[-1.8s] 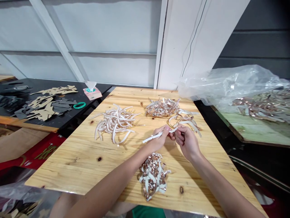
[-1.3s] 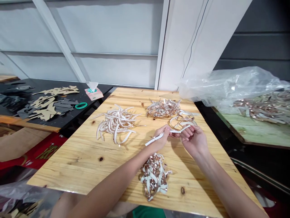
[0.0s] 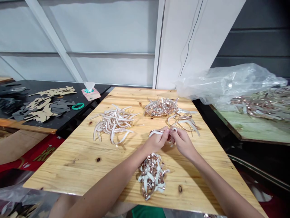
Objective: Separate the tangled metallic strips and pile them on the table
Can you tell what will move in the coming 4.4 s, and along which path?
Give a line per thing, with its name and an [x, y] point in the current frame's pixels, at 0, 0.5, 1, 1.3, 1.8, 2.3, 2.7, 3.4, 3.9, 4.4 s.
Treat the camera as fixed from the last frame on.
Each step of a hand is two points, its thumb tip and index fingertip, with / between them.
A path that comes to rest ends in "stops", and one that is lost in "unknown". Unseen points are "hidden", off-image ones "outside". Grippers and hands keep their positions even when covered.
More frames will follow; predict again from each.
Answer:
white and rose-gold metallic strip: [163, 133] [161, 132] [162, 136] [157, 129] [156, 128] [132, 119] hidden hidden hidden hidden
white and rose-gold metallic strip: hidden hidden hidden hidden hidden hidden hidden [162, 126] [160, 134] [160, 137]
left hand: [169, 131]/[168, 138] [169, 130]/[169, 138] [171, 133]/[170, 138] [164, 126]/[166, 134] [166, 126]/[165, 133] [138, 111]/[141, 113] [148, 115]/[155, 122] [163, 130]/[159, 119] [160, 121]/[161, 125] [167, 129]/[161, 132]
right hand: [169, 130]/[173, 140] [177, 125]/[184, 132] [188, 121]/[194, 128] [181, 123]/[181, 124] [172, 128]/[175, 130] [156, 153]/[150, 148] [152, 200]/[133, 177] [165, 132]/[166, 133] [166, 129]/[165, 132] [165, 131]/[165, 137]

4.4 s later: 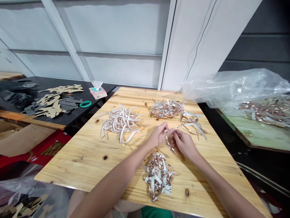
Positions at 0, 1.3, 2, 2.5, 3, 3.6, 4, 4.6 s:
white and rose-gold metallic strip: [167, 138] [169, 140] [167, 141] [163, 124] [175, 133] [179, 133] [175, 130] [170, 130]
left hand: [175, 130]/[168, 133] [176, 132]/[169, 135] [176, 131]/[169, 134] [170, 123]/[167, 139] [179, 133]/[174, 139] [178, 131]/[179, 136] [174, 127]/[177, 131] [177, 130]/[174, 138]
right hand: [172, 133]/[171, 138] [173, 133]/[173, 141] [174, 132]/[175, 140] [176, 134]/[174, 136] [176, 136]/[176, 141] [184, 133]/[185, 137] [193, 127]/[196, 135] [175, 133]/[177, 140]

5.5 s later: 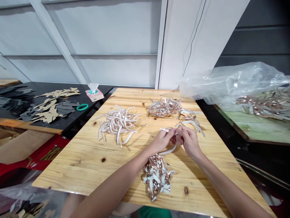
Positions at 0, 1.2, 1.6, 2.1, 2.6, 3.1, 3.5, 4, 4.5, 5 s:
white and rose-gold metallic strip: [173, 133] [173, 127] [169, 126] [164, 135] [165, 134] [163, 131] [160, 134] [161, 133] stops
left hand: [175, 130]/[176, 137] [169, 123]/[167, 128] [167, 123]/[171, 129] [174, 128]/[174, 136] [173, 127]/[176, 134] [167, 124]/[171, 132] [164, 124]/[170, 132] [173, 128]/[172, 135] [172, 128]/[172, 139] [172, 126]/[176, 138]
right hand: [177, 130]/[181, 138] [207, 118]/[199, 123] [175, 126]/[178, 133] [172, 129]/[176, 139] [183, 123]/[190, 131] [190, 118]/[190, 124] [171, 128]/[174, 135] [171, 132]/[174, 138] [174, 131]/[175, 136] [180, 128]/[185, 132]

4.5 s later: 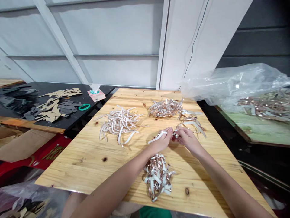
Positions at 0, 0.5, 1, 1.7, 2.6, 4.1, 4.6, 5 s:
left hand: [173, 128]/[173, 139] [173, 127]/[177, 138] [168, 123]/[172, 129] [174, 130]/[171, 134] [175, 129]/[175, 136] [157, 117]/[163, 122] [154, 116]/[159, 122] [154, 117]/[158, 122]
right hand: [175, 132]/[176, 137] [181, 129]/[186, 133] [188, 121]/[184, 127] [173, 131]/[178, 137] [196, 125]/[203, 128] [154, 159]/[155, 155] [157, 167]/[167, 162] [162, 156]/[157, 144]

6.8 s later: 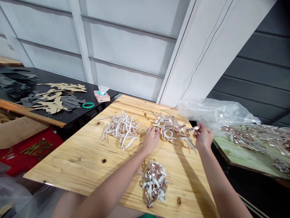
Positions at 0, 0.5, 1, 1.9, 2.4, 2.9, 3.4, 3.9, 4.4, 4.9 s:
white and rose-gold metallic strip: [193, 129] [187, 141] [178, 146] [162, 132] [161, 134] stops
left hand: [158, 132]/[160, 133] [164, 141]/[165, 139] [175, 150]/[173, 140] [167, 133]/[165, 145] stops
right hand: [204, 121]/[199, 125] [189, 137]/[187, 138] [179, 145]/[182, 145] [170, 148]/[164, 145] [171, 148]/[164, 145] [169, 148]/[164, 147] [171, 147]/[166, 148] [172, 147]/[166, 147] [171, 149]/[164, 147] [171, 147]/[166, 149]

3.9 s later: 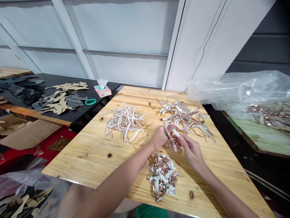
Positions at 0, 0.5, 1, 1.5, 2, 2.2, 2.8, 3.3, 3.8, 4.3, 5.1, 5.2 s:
white and rose-gold metallic strip: [167, 127] [164, 124] [166, 125] [165, 124] [168, 130] [167, 128] [175, 126] [173, 126] [174, 129] stops
left hand: [174, 125]/[171, 138] [174, 123]/[172, 137] [173, 125]/[171, 137] [173, 123]/[172, 136] [174, 126]/[173, 138] [176, 128]/[174, 137] [183, 137]/[177, 141] [182, 135]/[179, 135] [182, 135]/[179, 138] stops
right hand: [179, 138]/[172, 139] [177, 140]/[170, 138] [177, 138]/[172, 141] [177, 140]/[171, 140] [179, 137]/[177, 143] [181, 139]/[178, 144] [181, 140]/[179, 145] [182, 139]/[181, 147] [182, 139]/[181, 147] [182, 139]/[181, 147] [184, 140]/[184, 148] [185, 140]/[185, 149]

